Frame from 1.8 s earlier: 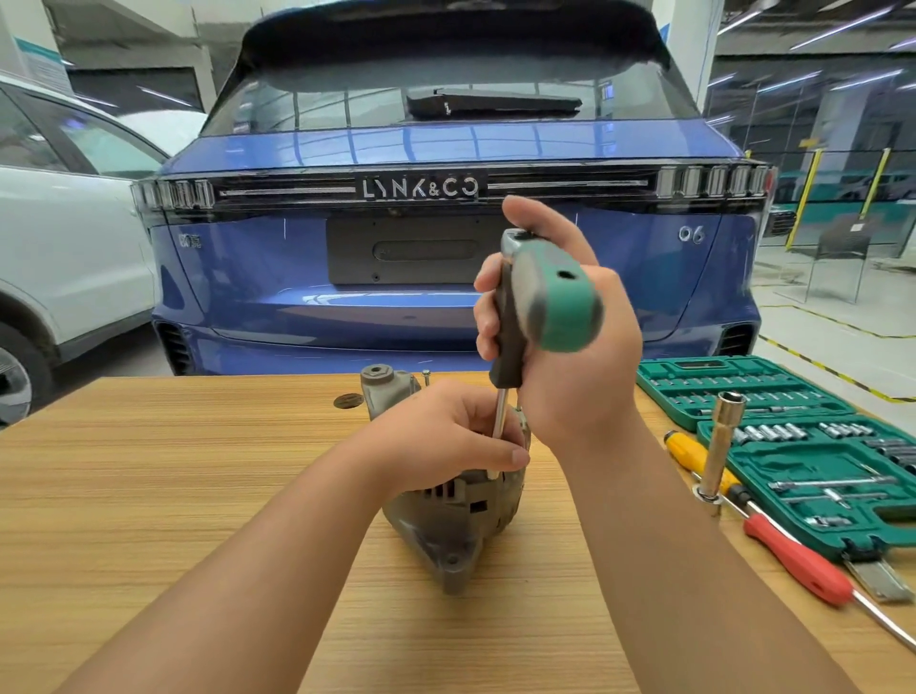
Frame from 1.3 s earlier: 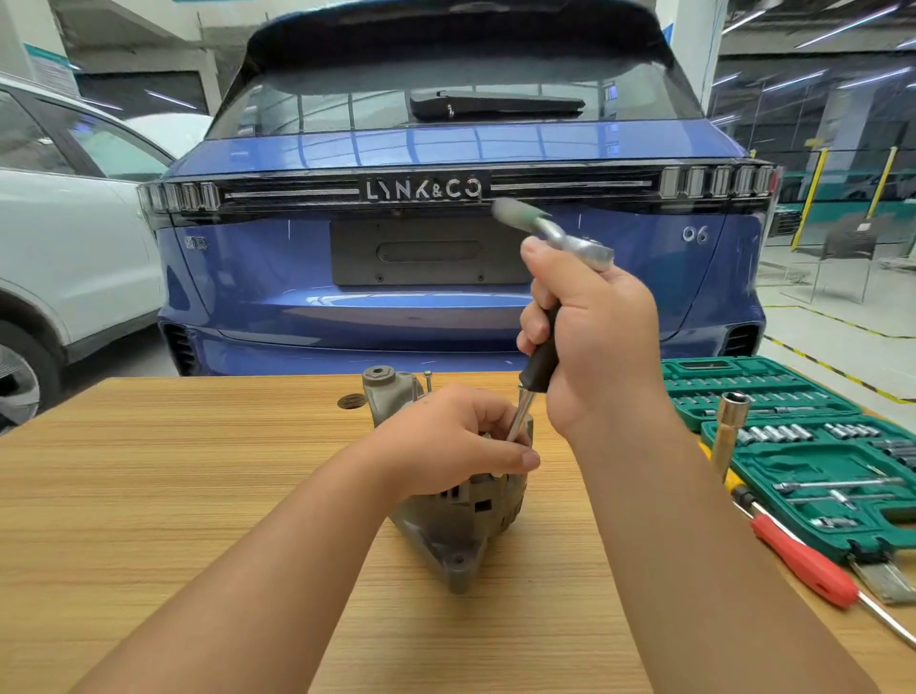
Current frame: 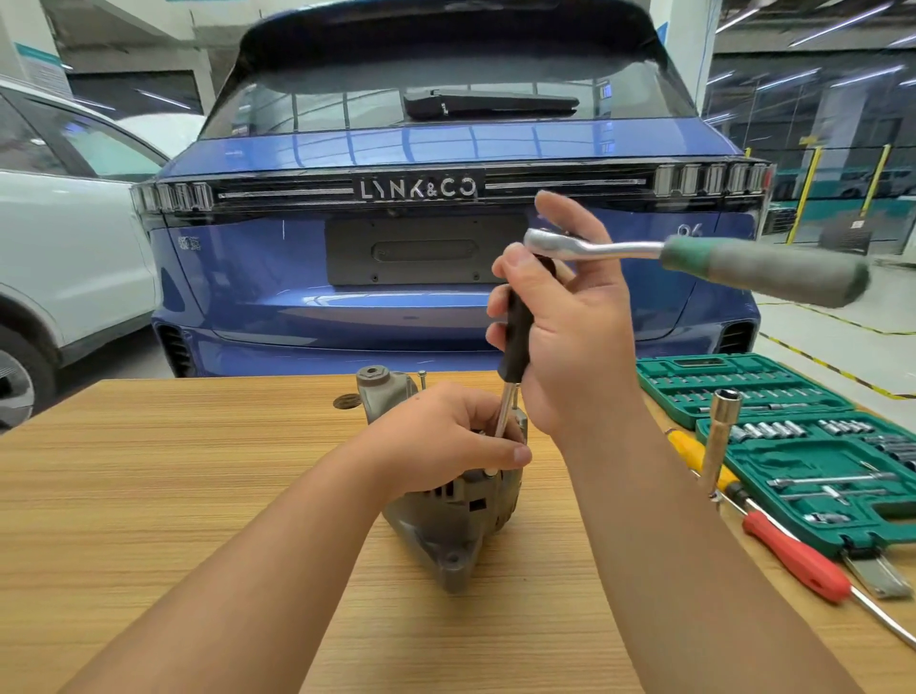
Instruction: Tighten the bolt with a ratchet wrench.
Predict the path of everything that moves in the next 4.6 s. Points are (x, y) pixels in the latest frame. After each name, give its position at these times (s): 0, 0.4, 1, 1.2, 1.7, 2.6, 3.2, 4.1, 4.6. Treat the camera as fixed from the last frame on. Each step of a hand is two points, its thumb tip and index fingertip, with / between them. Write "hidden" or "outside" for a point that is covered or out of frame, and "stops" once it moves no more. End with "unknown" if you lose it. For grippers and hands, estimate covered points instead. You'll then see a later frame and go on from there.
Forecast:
green-handled ratchet wrench with black driver extension: (547, 243) (528, 247) (541, 245) (515, 247) (575, 251) (568, 250) (533, 245) (511, 247) (508, 251)
right hand: (501, 252)/(523, 198) (554, 246)/(497, 196) (496, 258)/(522, 193) (506, 265)/(494, 194) (521, 237)/(525, 260) (514, 236)/(514, 265) (495, 262)/(508, 204) (467, 268)/(483, 202) (560, 231)/(466, 219)

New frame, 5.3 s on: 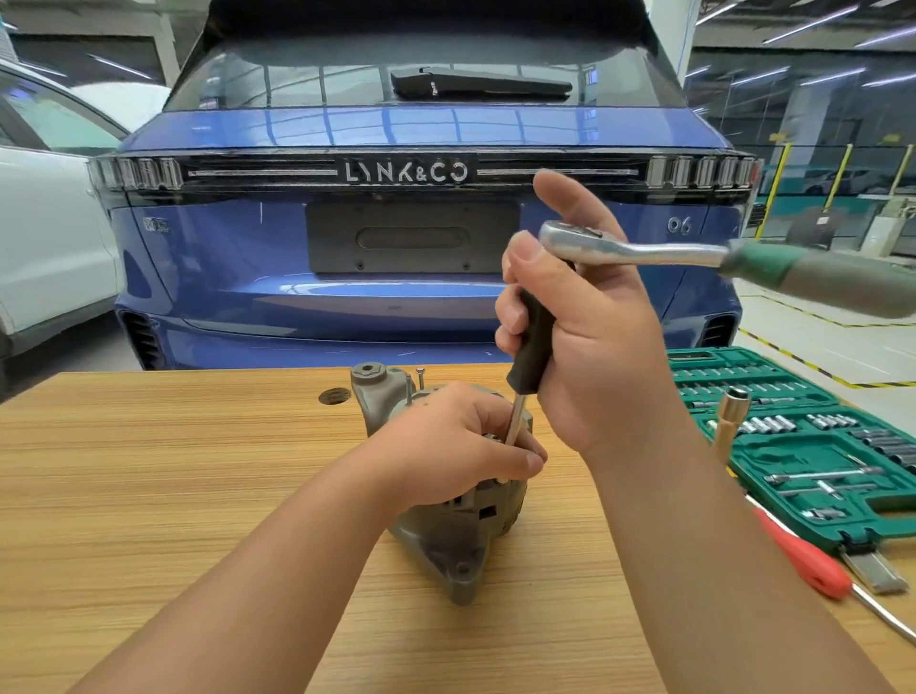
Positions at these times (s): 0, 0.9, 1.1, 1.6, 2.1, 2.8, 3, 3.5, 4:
green-handled ratchet wrench with black driver extension: (570, 242) (549, 233) (535, 234) (517, 240) (542, 231) (519, 244) (582, 239) (527, 236) (570, 238)
left hand: (546, 461)/(549, 462) (539, 458)/(541, 462) (533, 462)/(542, 456) (520, 467)/(533, 463) (519, 465)/(529, 459) (527, 465)/(546, 435) (528, 461)/(543, 449) (516, 464)/(531, 458) (531, 465)/(545, 454)
right hand: (513, 244)/(523, 184) (503, 246)/(487, 243) (495, 268)/(498, 237) (590, 210)/(473, 201) (489, 270)/(502, 234) (547, 221)/(487, 208) (530, 225)/(527, 256) (499, 270)/(508, 185) (520, 226)/(513, 236)

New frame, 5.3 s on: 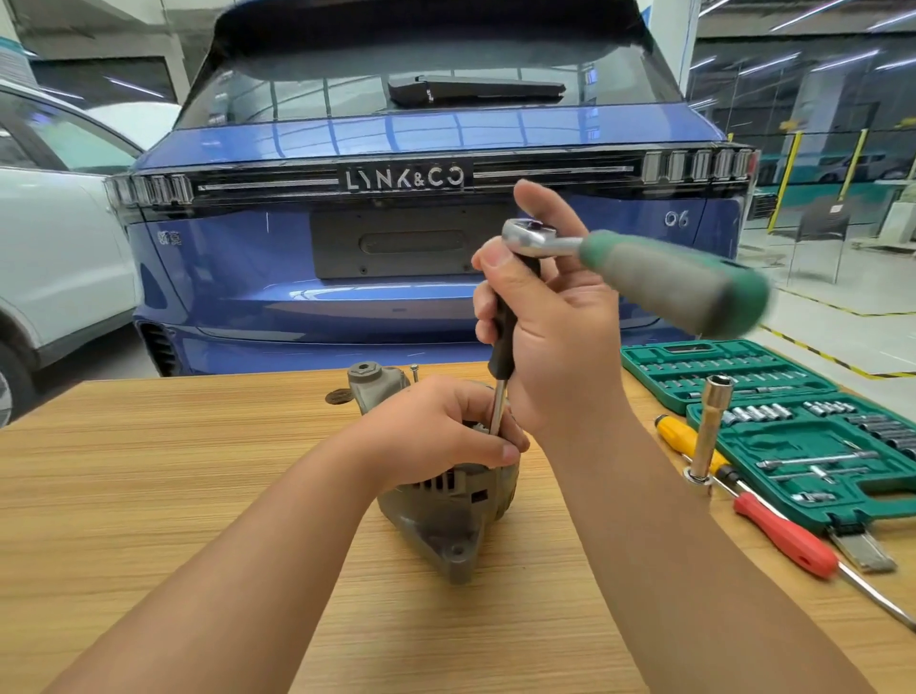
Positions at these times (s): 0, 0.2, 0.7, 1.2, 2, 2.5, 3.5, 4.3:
green-handled ratchet wrench with black driver extension: (528, 238) (518, 238) (553, 233) (521, 237) (534, 230) (544, 234) (560, 238) (511, 234)
left hand: (506, 453)/(521, 447) (507, 454)/(522, 448) (514, 449)/(530, 448) (522, 434)/(530, 439) (522, 437)/(531, 442) (524, 440)/(533, 445) stops
right hand: (481, 248)/(503, 188) (494, 257)/(493, 186) (497, 234)/(495, 239) (530, 251)/(493, 193) (494, 247)/(513, 184) (498, 221)/(495, 250) (507, 229)/(509, 257) (516, 222)/(495, 221)

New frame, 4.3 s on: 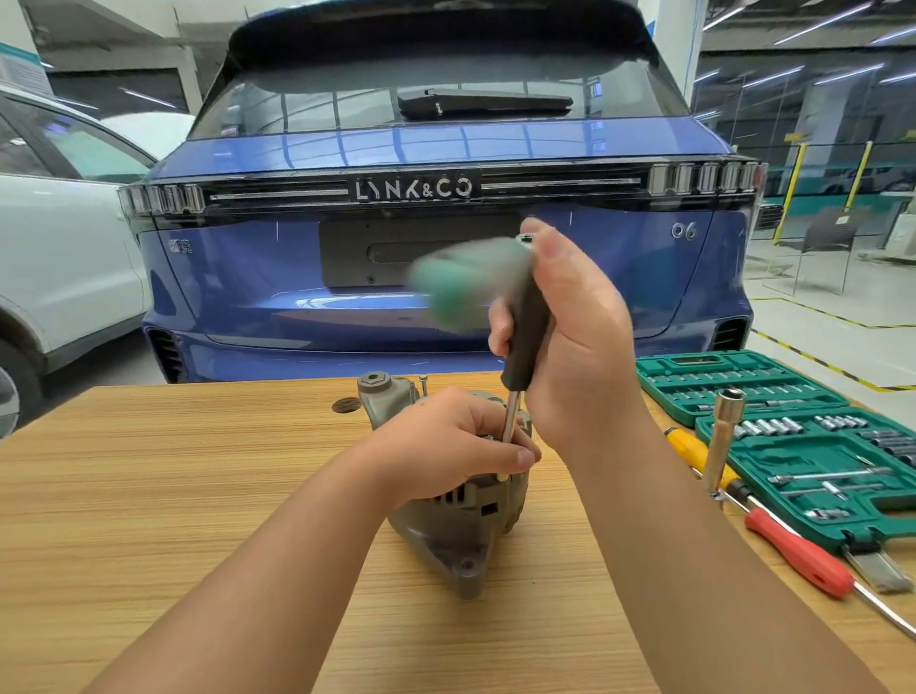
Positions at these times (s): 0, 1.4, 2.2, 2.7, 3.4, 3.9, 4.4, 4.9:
green-handled ratchet wrench with black driver extension: (524, 249) (540, 248) (574, 251) (523, 252) (549, 251) (522, 255) (558, 250) (548, 251)
right hand: (529, 237)/(508, 236) (494, 274)/(507, 229) (522, 243)/(523, 266) (495, 259)/(482, 226) (495, 267)/(522, 205) (556, 247)/(485, 215) (499, 267)/(498, 243) (497, 282)/(515, 244)

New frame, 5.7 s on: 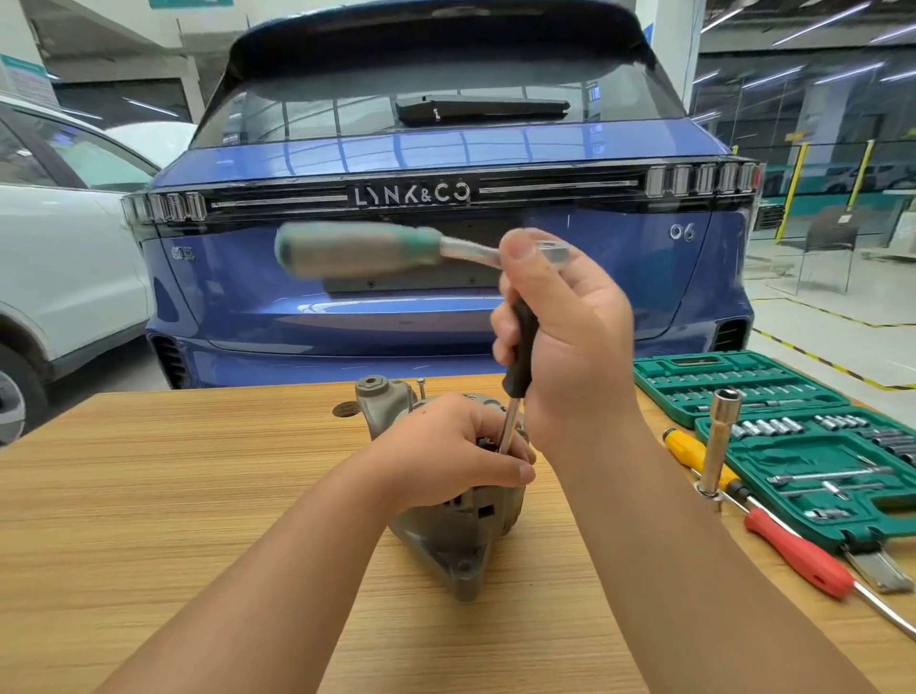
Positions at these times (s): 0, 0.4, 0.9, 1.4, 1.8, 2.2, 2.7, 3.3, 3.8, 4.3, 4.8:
green-handled ratchet wrench with black driver extension: (544, 255) (515, 256) (505, 255) (522, 258) (526, 257) (571, 253) (534, 256) (530, 255) (522, 260) (544, 256) (517, 259)
right hand: (502, 248)/(497, 250) (467, 278)/(490, 221) (515, 242)/(492, 231) (478, 274)/(493, 214) (550, 232)/(490, 227) (520, 263)/(524, 237) (555, 249)/(502, 209) (484, 272)/(500, 216) (552, 244)/(489, 213) (495, 266)/(513, 210) (520, 232)/(492, 224)

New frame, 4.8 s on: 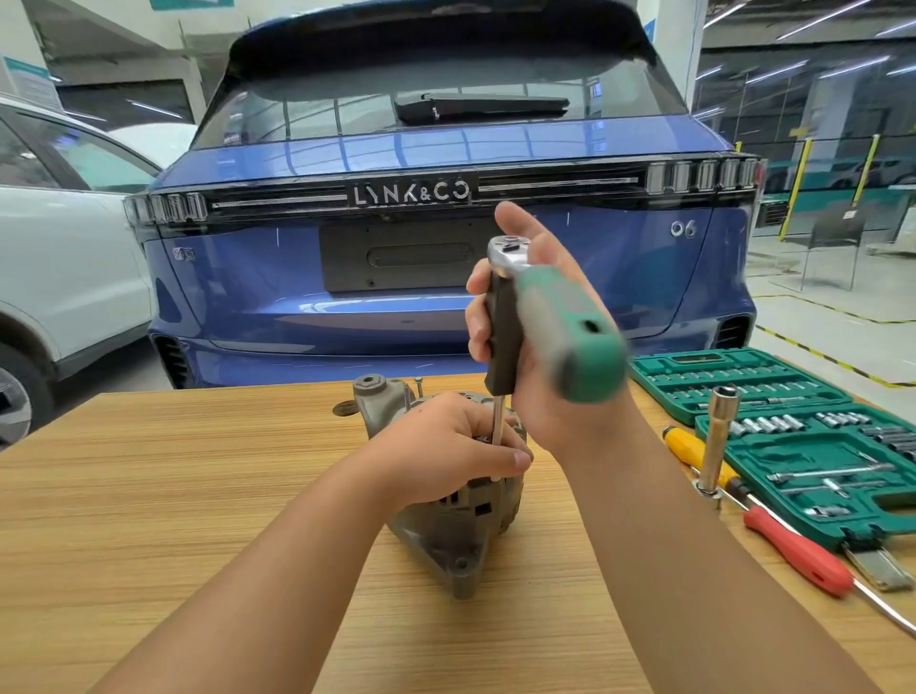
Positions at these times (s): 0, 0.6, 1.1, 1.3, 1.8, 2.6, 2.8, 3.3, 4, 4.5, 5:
green-handled ratchet wrench with black driver extension: (510, 256) (509, 257) (539, 250) (558, 250) (514, 254) (519, 252) (506, 257) (564, 253) (508, 254) (527, 254) (512, 256)
right hand: (512, 229)/(485, 221) (468, 279)/(485, 199) (496, 245)/(492, 243) (506, 254)/(512, 233) (544, 242)/(487, 208) (478, 269)/(491, 193) (513, 267)/(477, 203) (503, 253)/(505, 266) (540, 238)/(479, 208) (476, 270)/(499, 209) (543, 233)/(482, 214)

